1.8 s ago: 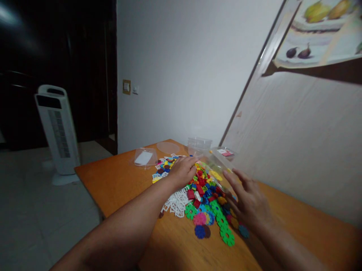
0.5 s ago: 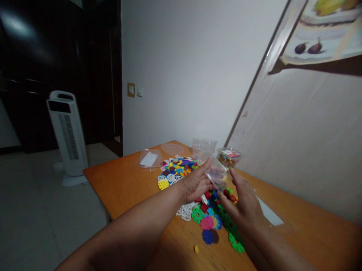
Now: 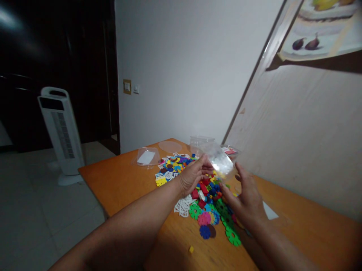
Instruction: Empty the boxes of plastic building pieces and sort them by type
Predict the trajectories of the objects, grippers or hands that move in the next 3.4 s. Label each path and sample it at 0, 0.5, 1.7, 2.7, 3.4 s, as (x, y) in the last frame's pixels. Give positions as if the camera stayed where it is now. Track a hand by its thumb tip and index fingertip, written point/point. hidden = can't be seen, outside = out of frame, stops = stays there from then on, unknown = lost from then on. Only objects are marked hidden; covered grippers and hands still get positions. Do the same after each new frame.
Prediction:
clear plastic box: (217, 160) (225, 167) (187, 148) (203, 133) (201, 144)
left hand: (206, 155)/(213, 165) (205, 155)/(210, 161) (179, 142)/(183, 151) (176, 142)/(171, 145) (170, 141)/(169, 145)
right hand: (222, 185)/(236, 163) (242, 175)/(232, 171) (208, 181)/(208, 166) (211, 133)/(211, 133) (216, 135)/(215, 131)

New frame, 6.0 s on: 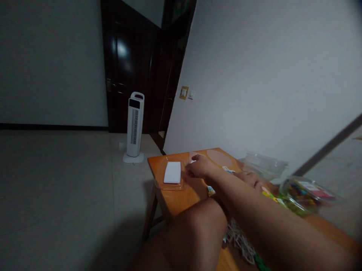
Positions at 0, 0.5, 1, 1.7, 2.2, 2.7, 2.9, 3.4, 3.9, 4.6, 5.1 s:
clear plastic box: (305, 196) (304, 194) (303, 193) (306, 188) (270, 188) (265, 186) (264, 186) (265, 186) (266, 185) (266, 175) (267, 168)
clear lid with white label: (314, 189) (314, 187) (313, 186) (322, 182) (285, 182) (279, 180) (280, 180) (285, 181) (290, 189) (299, 198) (333, 203)
multicolored flat building pieces: (304, 196) (300, 195) (298, 194) (302, 185) (261, 189) (259, 186) (259, 188) (261, 192) (260, 196) (252, 181) (247, 172)
left hand: (261, 185)/(259, 187) (263, 181)/(260, 186) (265, 182)/(259, 188) (273, 176)/(268, 183) (264, 165)/(281, 180) (269, 167)/(262, 171) (270, 167)/(256, 168) (276, 171)/(258, 168) (286, 179)/(261, 166) unknown
right hand: (183, 164)/(184, 160) (280, 165)/(280, 159) (319, 196)/(329, 194) (352, 211)/(345, 203) (306, 223)/(312, 203) (303, 214)/(295, 211) (300, 214)/(295, 213) (306, 213)/(306, 212) (299, 202)/(295, 202) (324, 193)/(314, 193) (357, 206)/(353, 207)

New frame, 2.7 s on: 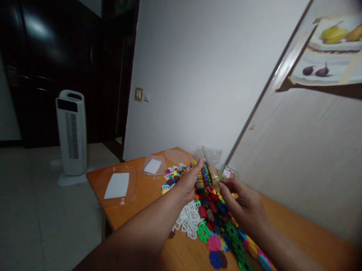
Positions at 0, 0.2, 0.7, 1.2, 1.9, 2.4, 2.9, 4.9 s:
clear plastic box: (205, 174) (204, 174) (206, 174) (206, 173) (207, 165) (207, 160) (211, 152) (172, 154)
clear lid with white label: (210, 167) (211, 167) (214, 167) (219, 172) (225, 177) (241, 174) (244, 177) (129, 180)
multicolored flat building pieces: (204, 175) (205, 177) (207, 179) (207, 182) (201, 172) (198, 166) (200, 189) (200, 189)
left hand: (202, 159)/(201, 163) (202, 159)/(198, 161) (206, 161)/(199, 161) (211, 166)/(201, 159) unknown
right hand: (220, 188)/(218, 187) (219, 189)/(218, 189) (224, 187)/(225, 186) (222, 180)/(221, 181) (235, 169)/(232, 171) (249, 173)/(249, 174) (253, 177)/(253, 177) (177, 161)/(178, 150)

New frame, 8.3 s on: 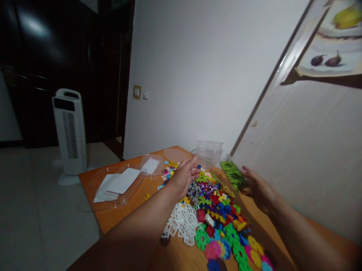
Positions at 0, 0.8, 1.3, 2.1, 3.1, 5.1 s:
clear lid with white label: hidden (207, 164) (212, 169) (231, 167) (236, 168) (128, 163)
green lattice building pieces: hidden (201, 170) (204, 173) (193, 167) (195, 200) (195, 200)
left hand: (195, 157)/(196, 161) (205, 161)/(201, 160) (207, 165)/(199, 160) (196, 157)/(191, 153) unknown

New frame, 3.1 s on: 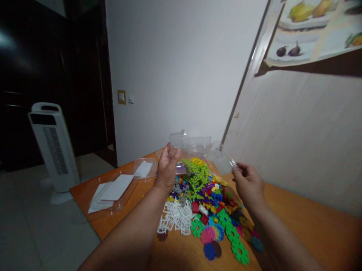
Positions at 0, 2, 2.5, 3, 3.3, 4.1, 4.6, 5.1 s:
clear plastic box: hidden hidden hidden (165, 158) (180, 138) (199, 141) stops
clear lid with white label: (223, 159) (120, 171) (114, 185) stops
right hand: (234, 168)/(235, 165) (135, 158)/(137, 161) unknown

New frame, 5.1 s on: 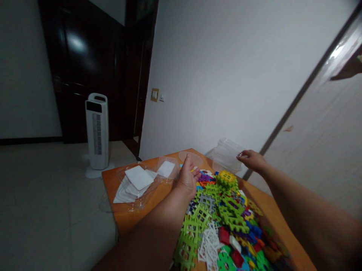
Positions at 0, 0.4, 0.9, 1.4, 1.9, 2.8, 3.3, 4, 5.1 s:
clear plastic box: (227, 160) (227, 160) (227, 160) (237, 155) (267, 177) (260, 184) stops
clear plastic box: (228, 156) (228, 156) (228, 156) (239, 151) (269, 175) (261, 181) stops
clear plastic box: (229, 151) (229, 152) (229, 152) (241, 146) (270, 172) (262, 178) (262, 175) stops
green lattice building pieces: (214, 211) (214, 211) (214, 211) (214, 211) (214, 211) (214, 211) (214, 211) (221, 209) (218, 205)
left hand: (186, 157)/(193, 160) (186, 156)/(193, 160) (187, 157)/(193, 160) (187, 156)/(193, 160) (186, 156)/(192, 160) (187, 155)/(193, 161) (197, 157)/(201, 163) (209, 179)/(211, 181) (201, 163)/(199, 170)
right hand: (238, 157)/(239, 158) (236, 160)/(239, 152) (237, 163)/(238, 162) (247, 160)/(249, 159) (281, 192)/(283, 194) (276, 192)/(277, 197) (255, 180)/(253, 172) (257, 196)/(257, 198) outside

